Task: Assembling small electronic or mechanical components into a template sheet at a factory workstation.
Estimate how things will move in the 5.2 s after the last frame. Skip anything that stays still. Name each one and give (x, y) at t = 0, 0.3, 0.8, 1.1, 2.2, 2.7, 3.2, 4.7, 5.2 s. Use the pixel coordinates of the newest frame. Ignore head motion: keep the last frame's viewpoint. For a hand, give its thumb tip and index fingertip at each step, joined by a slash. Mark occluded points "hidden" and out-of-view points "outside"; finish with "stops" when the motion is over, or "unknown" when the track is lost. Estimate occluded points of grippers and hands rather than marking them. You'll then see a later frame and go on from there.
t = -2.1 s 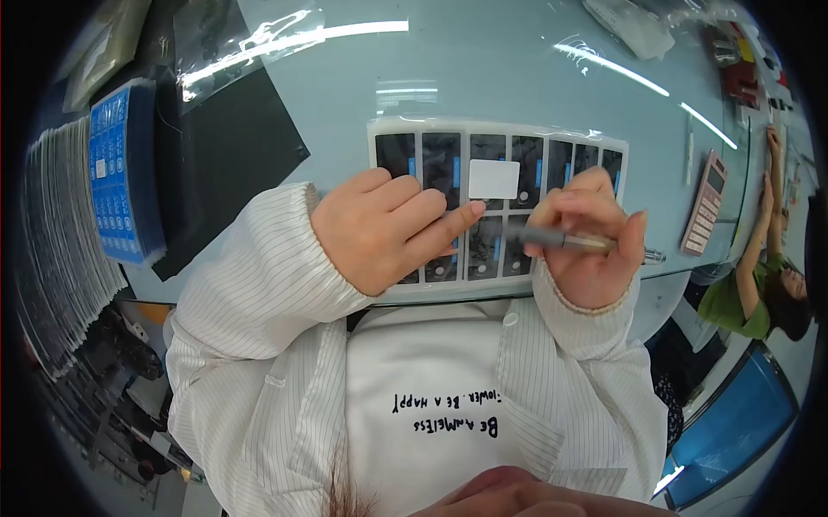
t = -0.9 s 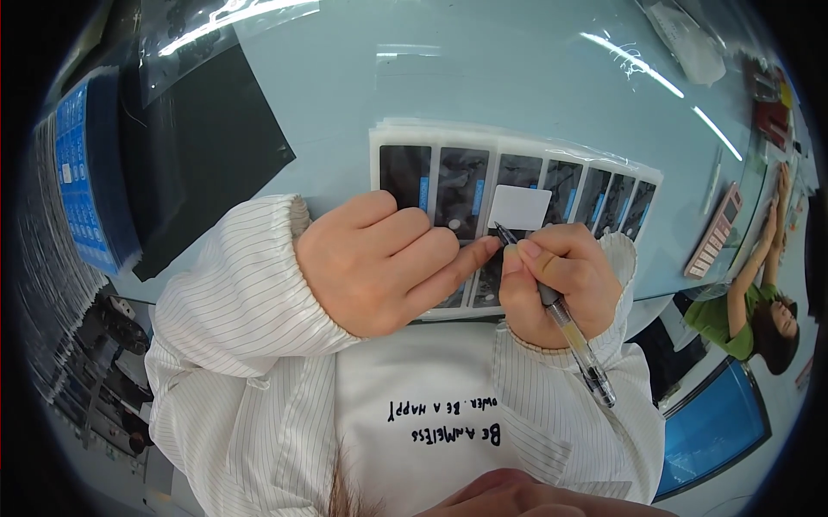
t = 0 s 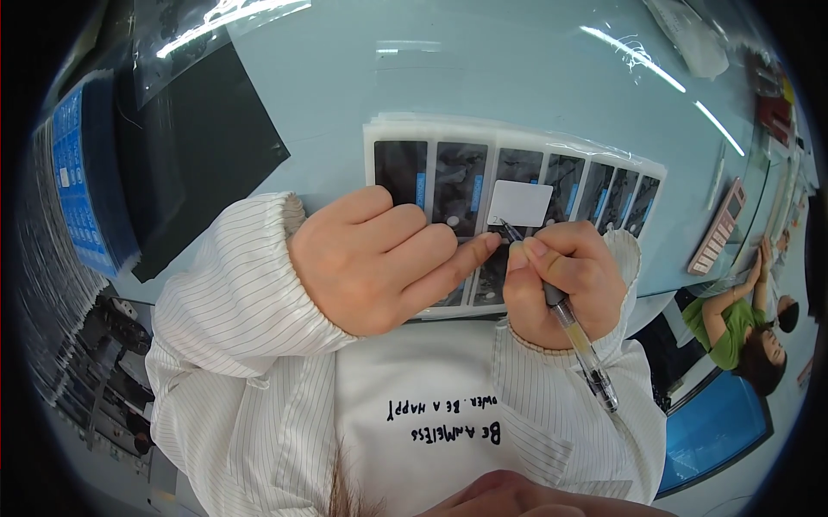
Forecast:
clear gel pen with grey grip: (561, 310) (562, 308) (565, 309) (566, 309) (581, 312) (581, 284) (575, 286) (580, 291) (591, 289)
right hand: (517, 251)/(535, 265) (513, 251)/(534, 256) (516, 251)/(537, 256) (525, 250)/(543, 260) (540, 253)/(551, 263) (533, 223)/(545, 228) (527, 223)/(538, 229) (539, 229)/(550, 234) (549, 225)/(560, 238)

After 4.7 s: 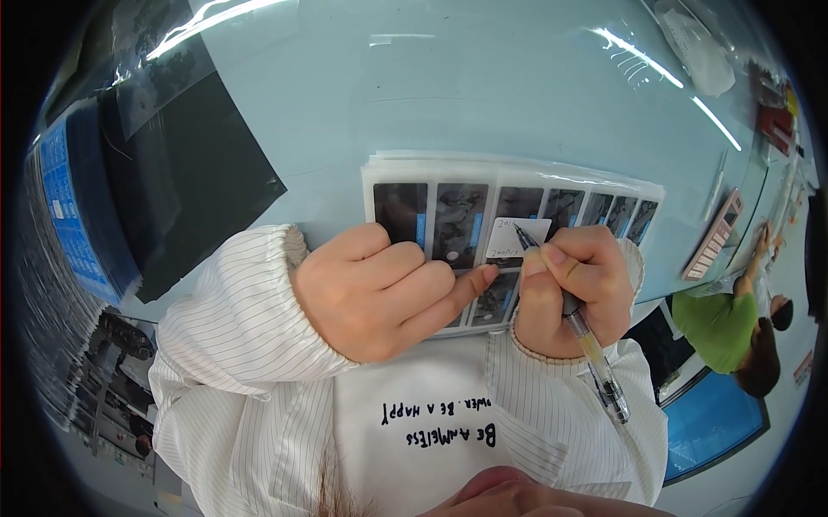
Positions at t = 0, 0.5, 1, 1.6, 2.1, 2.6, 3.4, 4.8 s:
clear gel pen with grey grip: (576, 319) (587, 316) (596, 308) (587, 313) (583, 313) (585, 314) (589, 316) (593, 317)
right hand: (539, 256)/(549, 265) (548, 251)/(559, 267) (551, 257)/(568, 266) (539, 248)/(556, 261) (543, 250)/(555, 262) (536, 250)/(553, 256) (541, 251)/(561, 262) (551, 243)/(567, 259)

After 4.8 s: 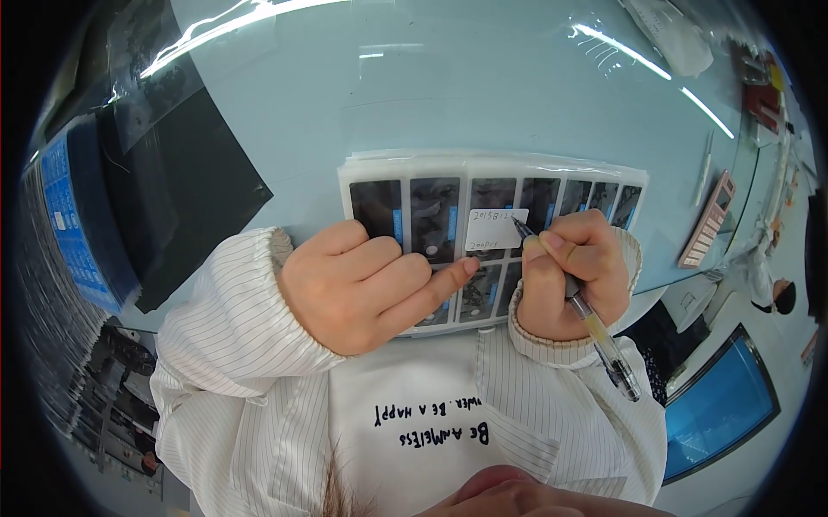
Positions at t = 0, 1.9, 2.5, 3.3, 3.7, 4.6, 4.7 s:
clear gel pen with grey grip: (581, 306) (671, 185) (658, 182) (692, 192) (715, 159) (711, 103) (711, 103)
left hand: (412, 277)/(448, 261) (83, 425)/(64, 384) unknown
right hand: (534, 235)/(549, 249) (676, 143)/(668, 146) (648, 138)/(647, 141) (657, 207)/(692, 186) (709, 152)/(710, 148) (607, 61)/(637, 32) (607, 48)/(636, 24)

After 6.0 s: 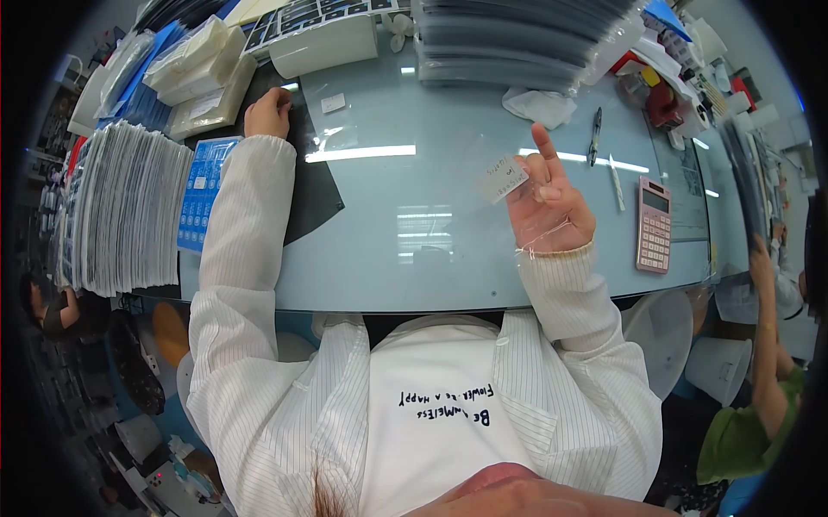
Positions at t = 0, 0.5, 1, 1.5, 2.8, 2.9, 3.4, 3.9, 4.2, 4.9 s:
clear plastic scrap with handwritten label: (507, 184) (488, 179) (312, 228) (227, 422) hidden hidden hidden hidden hidden hidden
clear plastic bag with white label: (321, 112) (321, 112) (321, 112) (321, 112) (321, 112) (321, 114) (215, 138) (214, 148) stops
loose sheets of black components: (321, 16) (321, 16) (321, 16) (321, 16) (321, 16) (321, 16) (321, 16) (323, 10) (303, 72) (466, 184)
left hand: (287, 104)/(287, 96) (362, 113)/(366, 101) (308, 247)/(310, 225) (230, 412)/(212, 432) (300, 101)/(291, 95) (297, 97)/(289, 94) (165, 157)/(163, 157) (203, 166)/(190, 154) (234, 128)/(257, 124) (417, 195)/(414, 176)
right hand: (549, 196)/(535, 131) (530, 191)/(515, 130) (430, 228)/(428, 170) (421, 214)/(415, 171) (383, 137)/(389, 125) (383, 137)/(388, 125) (358, 70)/(366, 73) (349, 11)/(350, 21) (347, 79)/(351, 87) (518, 206)/(537, 177)

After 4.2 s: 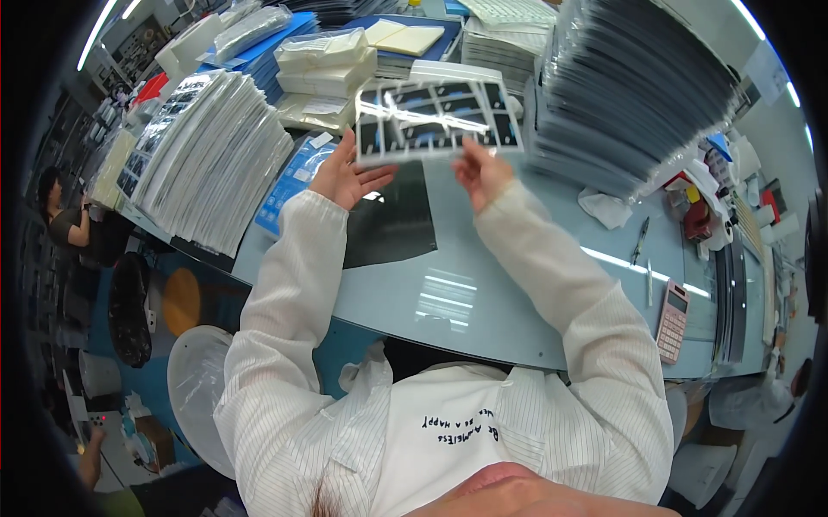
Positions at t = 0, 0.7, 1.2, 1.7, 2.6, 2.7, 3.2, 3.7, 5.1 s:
loose sheets of black components: (437, 119) (540, 257) (541, 270) (568, 280) (592, 262) stops
roll of clear plastic film: (455, 75) (455, 75) (455, 75) (455, 75) (462, 88) (468, 88) (438, 169) (436, 158) (437, 170)
left hand: (360, 140)/(376, 145) (500, 256)/(501, 239) (510, 266)/(496, 245) (464, 222)/(462, 214) (448, 210)/(450, 208) (452, 203)/(452, 201) (475, 214)/(475, 168) (450, 199)/(461, 170) (448, 214)/(453, 197)
right hand: (468, 139)/(467, 147) (572, 285)/(592, 264) (573, 294)/(595, 266) (605, 302)/(632, 280) (493, 69)/(487, 84) (500, 69)/(498, 83) (493, 113)/(466, 138) (507, 122)/(471, 133) (487, 153)/(473, 162)

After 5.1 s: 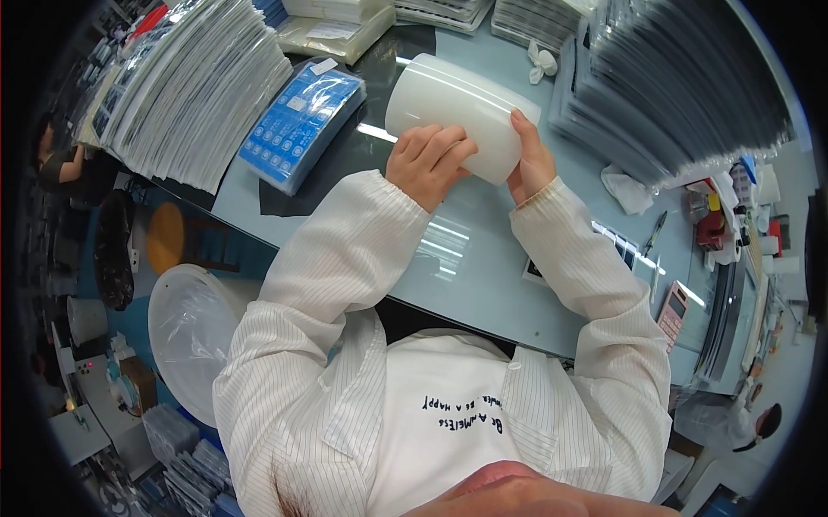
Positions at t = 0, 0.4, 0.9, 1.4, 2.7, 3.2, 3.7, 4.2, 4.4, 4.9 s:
roll of clear plastic film: (462, 116) (463, 114) (464, 115) (461, 116) (463, 116) (461, 117) (458, 113) (501, 59) stops
left hand: (462, 167)/(472, 149) (462, 166)/(475, 150) (464, 161)/(471, 151) (462, 168)/(474, 159) (465, 170)/(474, 169) (460, 168)/(475, 151) (444, 180)/(451, 182) (438, 247)/(435, 248) (403, 313)/(408, 311) (382, 384)/(392, 383)
right hand: (519, 108)/(497, 113) (519, 107)/(496, 113) (520, 105)/(497, 114) (518, 108)/(493, 118) (521, 106)/(493, 116) (515, 109)/(489, 117) (518, 97)/(492, 108) (525, 54)/(537, 53) (529, 53)/(528, 56) (536, 27)/(514, 28)

